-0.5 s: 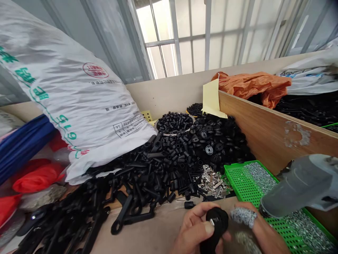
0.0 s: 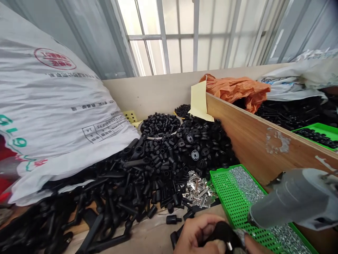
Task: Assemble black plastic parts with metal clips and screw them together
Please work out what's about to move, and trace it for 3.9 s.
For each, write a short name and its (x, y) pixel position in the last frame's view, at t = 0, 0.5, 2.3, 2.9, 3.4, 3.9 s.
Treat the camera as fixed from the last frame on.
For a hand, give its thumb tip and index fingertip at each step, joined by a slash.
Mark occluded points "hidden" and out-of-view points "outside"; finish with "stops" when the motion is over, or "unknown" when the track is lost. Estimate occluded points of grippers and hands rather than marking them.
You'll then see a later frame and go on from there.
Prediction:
black plastic handle with metal clip: (224, 237) (215, 197) (216, 193) (217, 190) stops
gray electric screwdriver: (297, 200) (289, 187) hidden (249, 167) (260, 148) (258, 150)
left hand: (225, 248)/(225, 230) (219, 194)/(220, 193) (217, 194)/(218, 190) (217, 194)/(218, 191) (220, 196)/(220, 196) (221, 195)/(220, 195)

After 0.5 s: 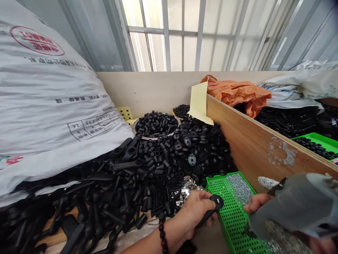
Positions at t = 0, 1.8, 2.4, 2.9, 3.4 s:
black plastic handle with metal clip: (211, 207) (212, 203) (214, 200) stops
gray electric screwdriver: (297, 207) hidden (253, 182) (266, 160) (261, 161)

